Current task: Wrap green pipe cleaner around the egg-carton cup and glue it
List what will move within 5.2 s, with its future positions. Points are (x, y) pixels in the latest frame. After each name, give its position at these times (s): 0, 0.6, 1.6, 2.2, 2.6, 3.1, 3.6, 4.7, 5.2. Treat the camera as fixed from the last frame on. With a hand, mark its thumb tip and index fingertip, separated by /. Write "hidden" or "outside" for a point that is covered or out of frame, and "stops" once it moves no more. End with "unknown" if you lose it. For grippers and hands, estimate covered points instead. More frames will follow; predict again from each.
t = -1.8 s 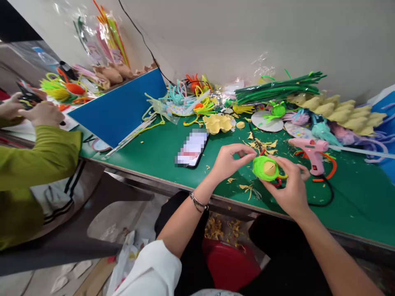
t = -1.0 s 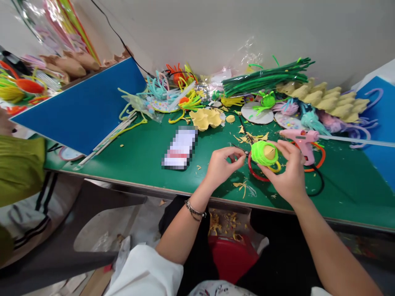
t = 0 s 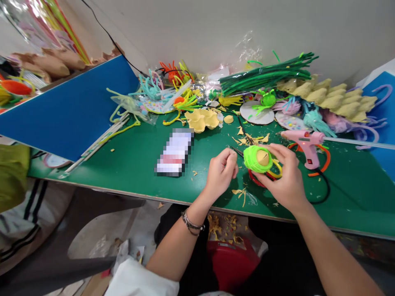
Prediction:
egg-carton cup wrapped in green pipe cleaner: (258, 159) (252, 175) (255, 204) (250, 207) (255, 202) (252, 187) (266, 166) (243, 169) (248, 173)
left hand: (234, 153)/(233, 165) (243, 157)/(243, 152) (241, 162)/(243, 161) (235, 155)/(237, 158) (245, 161)/(237, 157) (234, 154)/(230, 146) (233, 153)/(232, 159) (246, 168)/(251, 161) (252, 180)/(257, 166)
right hand: (252, 169)/(267, 147) (252, 186)/(257, 154) (267, 216)/(241, 159) (260, 219)/(241, 162) (263, 215)/(248, 158) (256, 197)/(250, 152) (257, 179)/(287, 142) (256, 181)/(256, 156) (255, 173)/(252, 170)

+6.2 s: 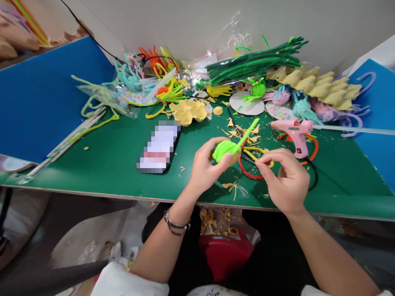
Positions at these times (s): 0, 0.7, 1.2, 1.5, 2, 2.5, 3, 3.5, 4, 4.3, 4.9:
egg-carton cup wrapped in green pipe cleaner: (226, 152) (223, 149) (217, 145) (217, 145) (222, 149) (236, 169) (236, 171) (236, 167) (239, 186) (245, 195) (224, 153)
left hand: (230, 154)/(229, 144) (221, 150)/(223, 138) (213, 145)/(214, 136) (212, 144)/(213, 136) (217, 148)/(220, 139) (230, 166)/(241, 159) (233, 171)/(246, 164) (232, 165)/(240, 157) (240, 183)/(249, 179) (244, 192)/(252, 189) (220, 148)/(232, 142)
right hand: (256, 160)/(259, 166) (251, 162)/(248, 167) (249, 165)/(246, 176) (241, 169)/(245, 175) (244, 168)/(251, 178) (282, 163)/(284, 147) (246, 169)/(239, 164) (254, 165)/(237, 158) (254, 168)/(251, 169) (248, 173)/(244, 174) (318, 156)/(309, 158)

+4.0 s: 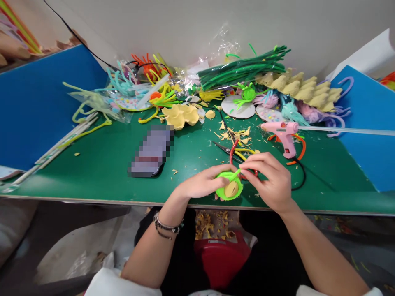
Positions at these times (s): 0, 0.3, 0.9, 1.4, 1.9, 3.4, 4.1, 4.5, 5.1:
egg-carton cup wrapped in green pipe cleaner: (229, 187) (235, 195) (213, 155) (220, 152) (220, 154) (222, 157) stops
pink hot glue gun: (284, 133) (284, 133) (284, 133) (281, 133) (301, 130) (278, 146) (278, 145) stops
left hand: (229, 183)/(240, 179) (234, 192)/(242, 189) (209, 150)/(221, 144) (218, 150)/(219, 145) (219, 147)/(222, 148) (229, 154)/(225, 149) stops
right hand: (242, 168)/(239, 169) (236, 173)/(232, 175) (303, 156)/(295, 157) (282, 150)/(285, 137) (279, 149)/(297, 141) (272, 161)/(282, 166) (277, 160)/(281, 164) (279, 161)/(283, 165) (272, 159)/(283, 164)

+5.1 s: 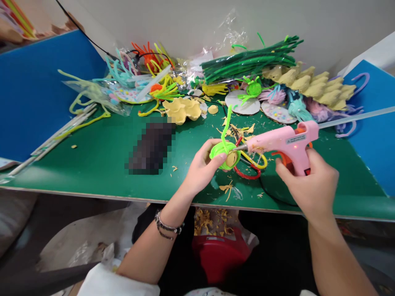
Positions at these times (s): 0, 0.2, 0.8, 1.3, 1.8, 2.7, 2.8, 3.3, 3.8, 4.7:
egg-carton cup wrapped in green pipe cleaner: (225, 155) (225, 156) (224, 155) (222, 154) (220, 154) (222, 155) (221, 155) (219, 153) stops
left hand: (230, 153)/(227, 146) (231, 152)/(226, 146) (226, 150)/(224, 145) (223, 148)/(222, 146) (220, 146)/(219, 146) (220, 148)/(220, 146) (219, 148)/(220, 146) (217, 146)/(217, 143) (214, 144)/(215, 143) (214, 144)/(216, 145)
right hand: (278, 159)/(290, 165) (275, 159)/(290, 165) (284, 159)/(289, 161) (287, 159)/(288, 159) (287, 160)/(287, 159) (273, 160)/(287, 159) (273, 160)/(285, 158) (278, 159)/(284, 160) (278, 160)/(283, 154) (272, 161)/(286, 159)

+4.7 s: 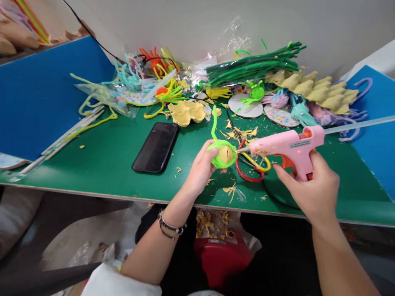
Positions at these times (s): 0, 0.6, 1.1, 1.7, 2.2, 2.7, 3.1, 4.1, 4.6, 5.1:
pink hot glue gun: (294, 147) (290, 148) (294, 148) (294, 146) (288, 149) (294, 152) (314, 151) (293, 139) (294, 140) (298, 140)
right hand: (275, 164)/(290, 162) (273, 164)/(287, 160) (274, 164)/(289, 162) (273, 164)/(288, 162) (269, 166)/(285, 165) (273, 163)/(291, 166) (284, 159)/(303, 162) (291, 155)/(297, 144) (306, 155)/(304, 155) (299, 156)/(304, 172)

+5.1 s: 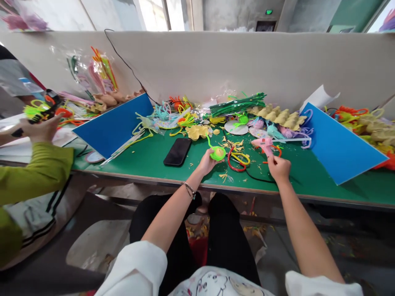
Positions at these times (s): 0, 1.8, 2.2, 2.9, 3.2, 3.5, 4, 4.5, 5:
right hand: (269, 155)/(273, 165) (238, 140)/(223, 138) (235, 140)/(229, 139) (235, 141)/(228, 141) (234, 141)/(230, 142) stops

